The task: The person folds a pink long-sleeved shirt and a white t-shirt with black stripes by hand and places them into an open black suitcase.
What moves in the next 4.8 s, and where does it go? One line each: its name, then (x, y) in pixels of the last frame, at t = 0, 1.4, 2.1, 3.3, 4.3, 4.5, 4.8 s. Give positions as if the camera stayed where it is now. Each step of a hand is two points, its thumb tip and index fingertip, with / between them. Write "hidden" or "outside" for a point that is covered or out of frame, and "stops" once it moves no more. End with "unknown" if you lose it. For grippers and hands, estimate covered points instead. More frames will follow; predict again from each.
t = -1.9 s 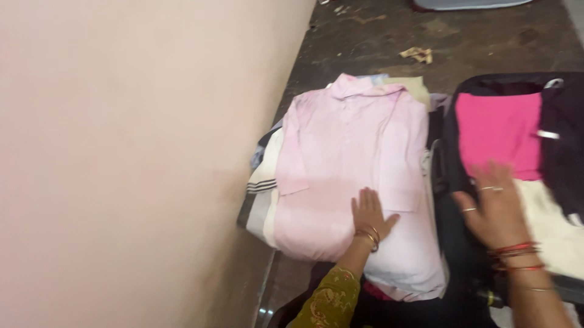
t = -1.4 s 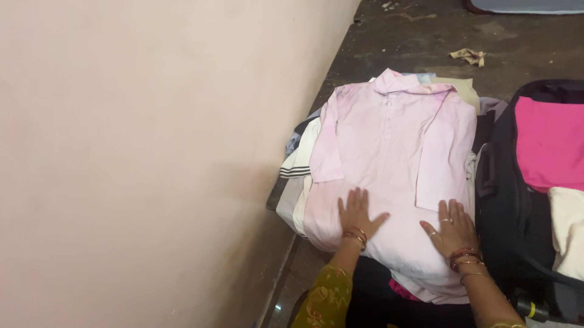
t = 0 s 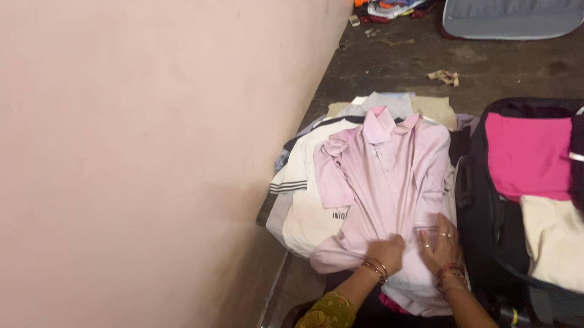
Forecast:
light pink long-sleeved shirt: (388, 202) (392, 222) stops
left hand: (397, 253)/(397, 248) (374, 202)/(365, 186) (394, 234)/(390, 220) (395, 218)/(391, 220) stops
right hand: (421, 231)/(440, 213) (386, 219)/(396, 197) (396, 237)/(403, 217) (399, 217)/(403, 214) (402, 221)/(399, 216) stops

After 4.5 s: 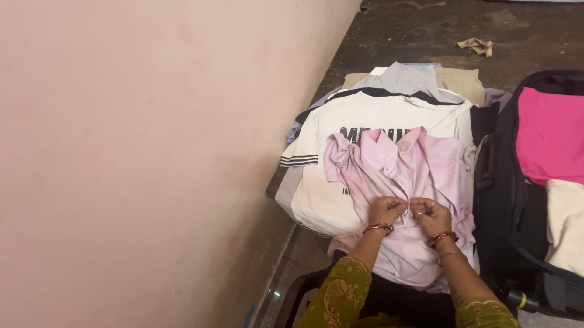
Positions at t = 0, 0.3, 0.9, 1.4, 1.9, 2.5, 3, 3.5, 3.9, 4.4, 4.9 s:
light pink long-sleeved shirt: (406, 204) (406, 205) (401, 208) (398, 206) (401, 208) (401, 210) (401, 211) (399, 211) stops
left hand: (406, 206)/(406, 204) (407, 205)/(403, 204) (393, 188)/(392, 187) (384, 194)/(381, 195) (399, 191)/(394, 194) (397, 193)/(395, 195) (397, 191)/(396, 192) (399, 192)/(395, 193) (399, 192)/(395, 195) (393, 183)/(390, 179) (376, 183)/(373, 178)
right hand: (413, 207)/(411, 202) (412, 207)/(411, 203) (413, 207)/(414, 202) (392, 189)/(399, 180) (406, 188)/(407, 188) (402, 192)/(402, 191) (405, 193)/(403, 190) (400, 197)/(402, 193) (404, 197)/(404, 192) (399, 202)/(408, 190) (401, 182)/(408, 174)

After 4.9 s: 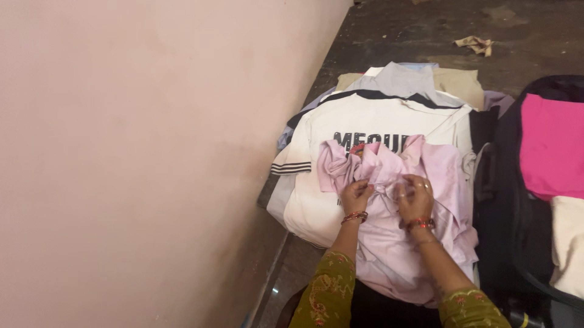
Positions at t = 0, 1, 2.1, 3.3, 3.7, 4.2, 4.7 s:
light pink long-sleeved shirt: (392, 219) (398, 216) (412, 230) (419, 235) (421, 233) (421, 237) (419, 245)
left hand: (372, 186)/(368, 181) (393, 187)/(389, 182) (420, 211)/(417, 208) (416, 218)/(410, 208) (422, 240)/(425, 233) (432, 235)/(409, 201) (421, 223)/(385, 192)
right hand: (398, 188)/(405, 179) (412, 188)/(414, 184) (427, 217)/(428, 210) (428, 223)/(425, 219) (439, 208)/(441, 206) (435, 212)/(435, 214) (456, 213)/(459, 213)

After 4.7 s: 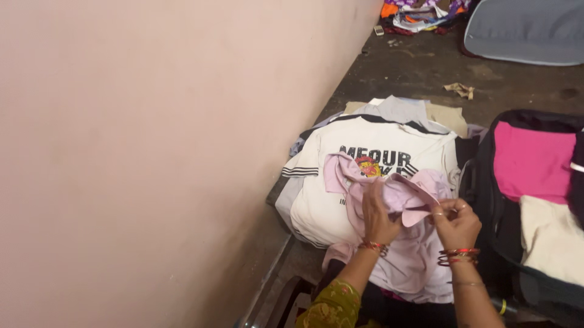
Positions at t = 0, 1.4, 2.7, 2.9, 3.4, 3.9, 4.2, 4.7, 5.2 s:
light pink long-sleeved shirt: (406, 232) (417, 242) (423, 231) (414, 230) (414, 229) (425, 221) (431, 231) (414, 153) (396, 181)
left hand: (408, 214)/(381, 185) (405, 246)/(399, 231) (411, 222)/(402, 209) (403, 206)/(392, 200) (402, 201)/(400, 188) (322, 169)/(324, 172) (300, 174)/(306, 171) (343, 104)/(321, 89) (371, 235)/(355, 229)
right hand: (437, 205)/(439, 207) (446, 201)/(439, 188) (440, 212)/(438, 200) (435, 208)/(437, 194) (448, 207)/(437, 198) (532, 198)/(525, 196) (527, 184)/(542, 181) (490, 136)/(546, 113) (411, 234)/(422, 218)

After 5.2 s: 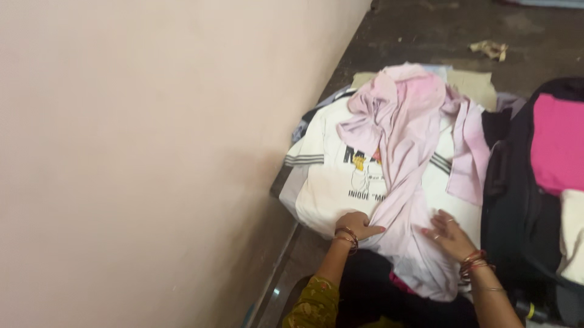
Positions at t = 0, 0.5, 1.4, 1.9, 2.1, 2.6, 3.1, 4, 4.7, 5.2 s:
light pink long-sleeved shirt: (409, 169) (416, 187) (417, 186) (413, 187) (408, 190) (409, 186) (403, 188) stops
left hand: (382, 230)/(365, 222) (435, 244)/(443, 238) (421, 218)/(435, 215) (343, 210)/(328, 196) (350, 227)/(333, 205) (385, 223)/(361, 192) (377, 192)/(361, 188) (347, 125)/(340, 127) (361, 128)/(354, 135) (380, 165)/(358, 142)
right hand: (427, 227)/(439, 207) (463, 222)/(453, 217) (464, 237)/(462, 219) (477, 236)/(481, 226) (466, 241)/(468, 234) (465, 230)/(464, 214) (425, 227)/(436, 207) (425, 223)/(435, 207) (427, 224)/(437, 207) (427, 224)/(444, 206)

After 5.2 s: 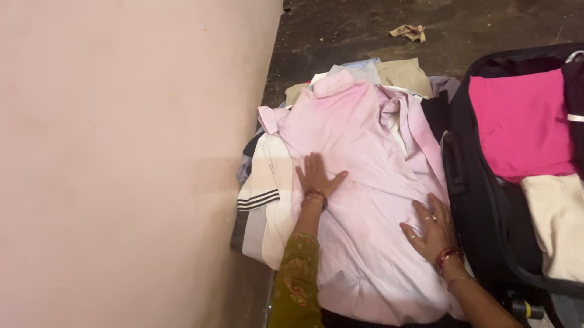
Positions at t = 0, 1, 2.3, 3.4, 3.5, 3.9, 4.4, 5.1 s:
light pink long-sleeved shirt: (370, 191) (365, 196) (347, 171) (364, 161) (364, 167) (353, 178) (361, 185) (367, 205)
left hand: (343, 168)/(314, 148) (395, 292)/(359, 236) (383, 228)/(378, 233) (417, 235)/(408, 240) (417, 236)/(409, 241) (419, 236)/(416, 246) (435, 258)/(423, 261) (417, 279)/(421, 276)
right hand: (404, 225)/(416, 201) (415, 232)/(441, 214) (405, 140)/(438, 120) (395, 102)/(412, 88) (393, 96)/(408, 83) (370, 103)/(378, 87) (418, 226)/(421, 205) (433, 290)/(419, 287)

